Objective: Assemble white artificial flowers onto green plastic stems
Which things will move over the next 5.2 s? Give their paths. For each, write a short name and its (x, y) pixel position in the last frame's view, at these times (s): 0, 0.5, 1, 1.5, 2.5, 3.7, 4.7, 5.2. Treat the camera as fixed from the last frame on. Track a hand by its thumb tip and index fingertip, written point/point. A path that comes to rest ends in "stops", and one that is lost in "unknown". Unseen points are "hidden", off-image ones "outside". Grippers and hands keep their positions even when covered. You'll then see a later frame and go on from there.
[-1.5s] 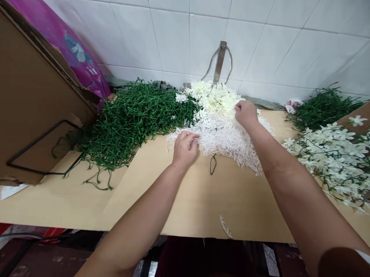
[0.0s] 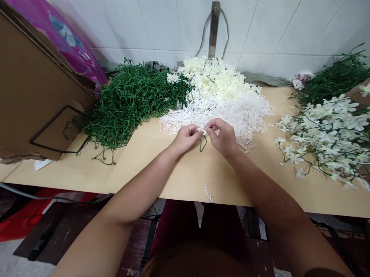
green plastic stem: (203, 142) (203, 142) (203, 143) (203, 145) (192, 137) (197, 149) (195, 150) (198, 149)
small white artificial flower: (203, 130) (203, 129) (206, 131) (205, 131) (207, 131) (199, 140) (197, 144) (201, 139)
left hand: (207, 133)/(198, 137) (206, 132)/(199, 137) (210, 133)/(202, 139) (210, 135)/(203, 141) (195, 132)/(193, 130) (199, 140)/(197, 143) (197, 145)/(194, 150) (202, 142)/(199, 145)
right hand: (206, 128)/(207, 131) (207, 130)/(208, 131) (206, 130)/(208, 131) (204, 133)/(207, 133) (205, 130)/(209, 132) (196, 141)/(201, 138) (193, 146)/(199, 143) (201, 140)/(203, 139)

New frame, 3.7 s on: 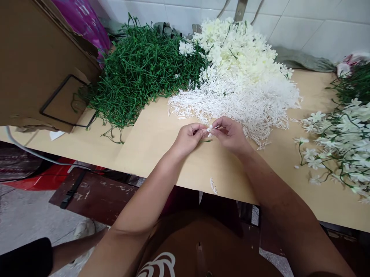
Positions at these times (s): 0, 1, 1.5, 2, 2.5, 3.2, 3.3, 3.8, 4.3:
green plastic stem: (206, 138) (203, 139) (208, 139) (205, 138) (208, 140) (206, 141) (206, 141) (209, 122) (197, 136)
small white artificial flower: (210, 130) (207, 135) (214, 130) (210, 132) (211, 133) (208, 134) (208, 134) (217, 125) (203, 148)
left hand: (210, 130)/(207, 133) (207, 134)/(203, 140) (214, 134)/(210, 136) (207, 132)/(206, 139) (212, 132)/(205, 140) (213, 132)/(204, 141) (214, 132)/(203, 141) (210, 136)/(211, 128) (198, 140)/(198, 127)
right hand: (207, 132)/(212, 129) (204, 137)/(210, 134) (213, 131)/(215, 130) (210, 133)/(212, 132) (210, 134)/(213, 133) (205, 137)/(211, 135) (204, 137)/(211, 135) (215, 125)/(222, 127) (220, 127)/(222, 131)

